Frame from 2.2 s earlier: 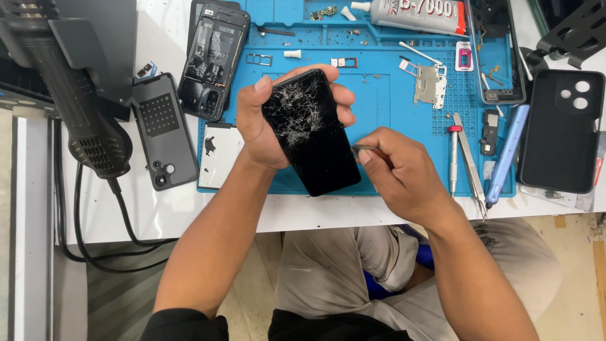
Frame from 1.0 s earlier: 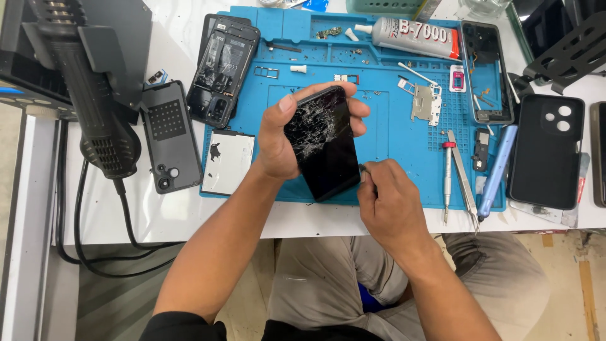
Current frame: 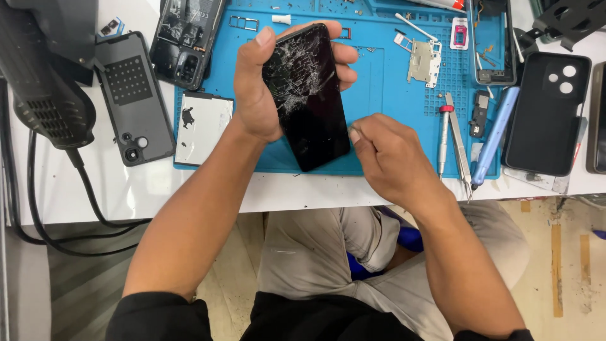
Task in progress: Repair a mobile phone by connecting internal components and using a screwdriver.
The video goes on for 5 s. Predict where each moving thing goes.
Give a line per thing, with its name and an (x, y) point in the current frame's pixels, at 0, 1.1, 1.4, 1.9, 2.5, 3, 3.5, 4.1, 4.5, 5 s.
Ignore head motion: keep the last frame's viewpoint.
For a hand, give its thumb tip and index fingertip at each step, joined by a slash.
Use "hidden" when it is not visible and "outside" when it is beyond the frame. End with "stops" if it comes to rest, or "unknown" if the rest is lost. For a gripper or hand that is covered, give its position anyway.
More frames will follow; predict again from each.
black phone with cracked screen: (307, 98) (311, 98) (310, 97) (313, 95) (321, 101) (313, 106) (312, 111) (318, 118) (306, 98) (312, 100)
red-handled metal pry tool: (352, 130) (366, 143) (365, 142) (358, 141) (359, 141) (383, 159) (395, 178) (393, 176) (400, 150) (385, 150)
left hand: (267, 30)/(337, 30) (274, 40)/(340, 35) (271, 39)/(337, 32) (272, 29)/(336, 27) (336, 120)/(341, 64) (310, 94)/(348, 75) (297, 95)/(346, 73) (326, 118)/(366, 91) (317, 86)/(345, 68) (334, 95)/(354, 82)
right hand: (358, 134)/(360, 145) (371, 148)/(366, 148) (368, 148)/(365, 151) (366, 149)/(364, 153) (369, 148)/(366, 153) (395, 163)/(385, 171) (407, 180)/(391, 187) (403, 180)/(392, 182) (408, 160)/(395, 153) (389, 155)/(386, 150)

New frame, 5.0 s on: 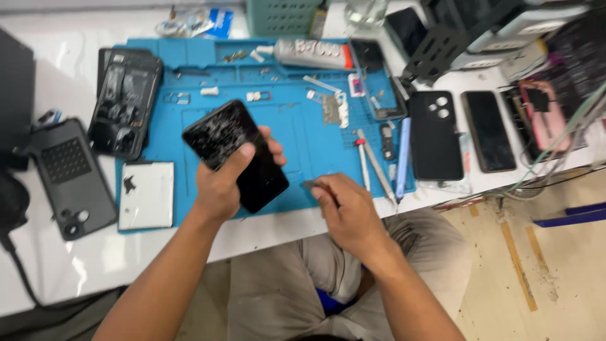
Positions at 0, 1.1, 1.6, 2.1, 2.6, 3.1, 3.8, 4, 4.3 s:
black phone with cracked screen: (237, 154) (235, 152) (231, 152) (232, 150) (226, 151) (222, 151) stops
red-handled metal pry tool: (312, 185) (296, 184) (289, 181) (289, 181) (291, 188) (291, 194) (290, 202) (289, 203) (288, 187)
left hand: (253, 147)/(270, 135) (255, 146)/(268, 133) (248, 144)/(263, 132) (246, 141)/(261, 130) (229, 141)/(254, 130) (224, 143)/(249, 129) stops
right hand: (315, 189)/(313, 185) (299, 187)/(299, 186) (293, 183)/(293, 181) (294, 181)/(291, 184) (295, 185)/(294, 195) (294, 191)/(291, 201) (294, 195)/(289, 205) (293, 195)/(288, 205) (297, 192)/(293, 190)

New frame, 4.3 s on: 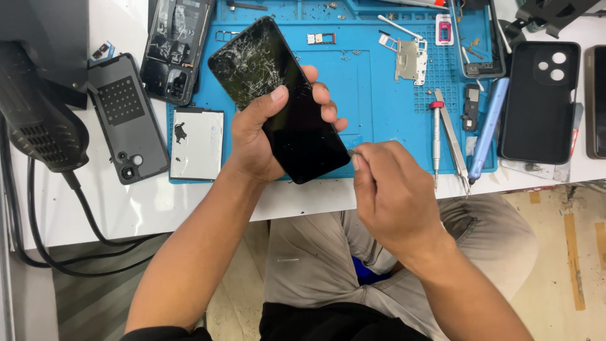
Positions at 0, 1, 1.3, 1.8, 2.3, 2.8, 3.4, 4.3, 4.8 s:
black phone with cracked screen: (280, 100) (281, 101) (280, 104) (281, 103) (281, 107) (278, 110) (276, 110) (276, 111) (272, 112)
red-handled metal pry tool: (353, 153) (350, 150) (353, 154) (342, 141) (356, 155) (365, 168) (346, 169) (348, 145) (345, 154)
left hand: (285, 92)/(313, 77) (286, 95)/(315, 76) (283, 99)/(314, 79) (289, 94)/(316, 77) (283, 101)/(315, 83) (277, 106)/(311, 90) (271, 106)/(304, 92) (277, 107)/(304, 80) (268, 112)/(300, 84)
right hand: (365, 160)/(358, 157) (355, 148)/(352, 156) (354, 155)/(352, 164) (351, 142)/(346, 145) (351, 155)/(352, 169) (345, 167)/(349, 181) (350, 171)/(342, 174) (364, 153)/(353, 148) (352, 158)/(352, 166)

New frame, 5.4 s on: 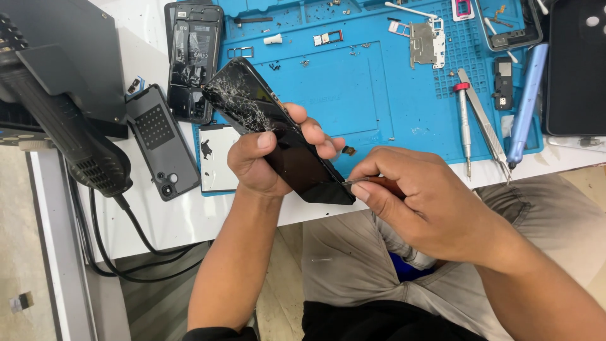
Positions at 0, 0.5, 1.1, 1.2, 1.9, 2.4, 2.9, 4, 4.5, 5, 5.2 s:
black phone with cracked screen: (278, 134) (298, 118) (361, 101) (356, 114) (345, 131) (347, 127) (349, 124) stops
red-handled metal pry tool: (371, 181) (377, 155) (427, 117) (424, 120) (403, 135) (413, 131) (425, 132) (422, 128) (452, 124) (458, 125) (449, 127)
left hand: (270, 141)/(302, 115) (291, 114)/(320, 87) (339, 98)/(305, 68) (340, 116)/(304, 84) (387, 138)/(378, 141) (387, 137)/(387, 133) (398, 144)/(394, 125) (389, 133)/(397, 117) (397, 143)/(394, 119) (392, 131)/(410, 130) (396, 138)/(412, 125)
right hand: (357, 191)/(354, 193) (374, 158)/(370, 163) (441, 122)/(432, 112) (436, 133)/(425, 126) (417, 139)/(405, 133) (419, 135)/(409, 135) (433, 137)/(424, 130) (453, 140)/(437, 127) (442, 131)/(442, 126) (438, 132)/(442, 127) (442, 135)/(442, 134)

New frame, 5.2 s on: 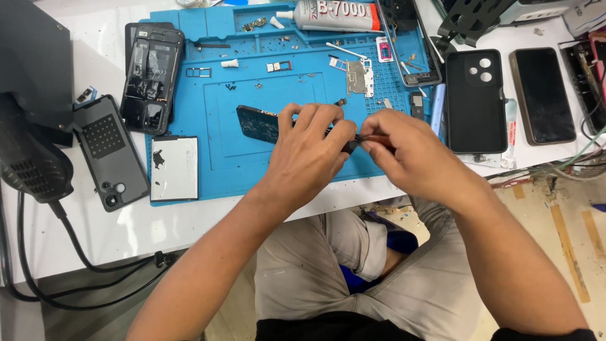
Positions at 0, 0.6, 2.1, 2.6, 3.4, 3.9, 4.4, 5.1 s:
red-handled metal pry tool: (374, 138) (375, 142) (366, 152) (372, 154) (368, 156) stops
left hand: (335, 148)/(345, 135) (340, 152)/(348, 138) (362, 150)/(357, 152) (359, 149)/(352, 153) (362, 152)/(355, 157) (365, 154)/(354, 157) (362, 155)/(352, 159) (362, 158)/(357, 152)
right hand: (369, 145)/(369, 143) (372, 148)/(369, 143) (368, 158)/(364, 153) (365, 157)/(364, 153) (362, 159)/(362, 160) (361, 162)/(359, 159) stops

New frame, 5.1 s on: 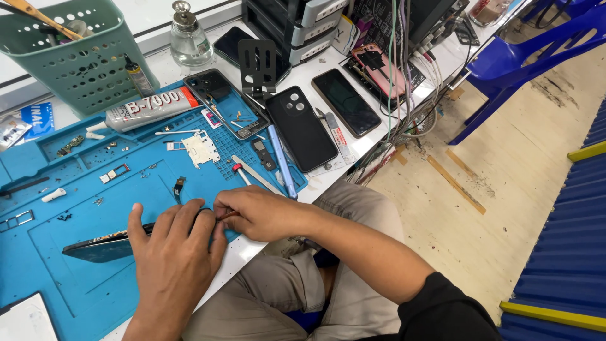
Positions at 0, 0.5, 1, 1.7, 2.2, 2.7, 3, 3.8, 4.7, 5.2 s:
black phone with cracked screen: (136, 241) (147, 232) (121, 235) (100, 236) (119, 231) (127, 230) (125, 221) (121, 218) (123, 224) (124, 232)
red-handled metal pry tool: (227, 214) (227, 209) (136, 217) (117, 219) (119, 201) (142, 186) (150, 180) (126, 207) (127, 215) (127, 219)
left hand: (219, 222)/(211, 220) (199, 221)/(180, 224) (111, 216)/(102, 237) (81, 224)/(68, 241) (136, 225)/(75, 213) (154, 209)/(104, 216) (157, 203)/(108, 203) (170, 208)/(98, 214) (139, 207)/(103, 214) (152, 207)/(103, 227)
right hand: (222, 222)/(222, 218) (225, 213)/(220, 207) (174, 221)/(164, 218) (146, 215)/(133, 220) (145, 202)/(132, 199) (146, 200)/(139, 206) (158, 188)/(145, 200) (163, 204)/(150, 205) (155, 207)/(134, 208) (151, 221)/(144, 217)

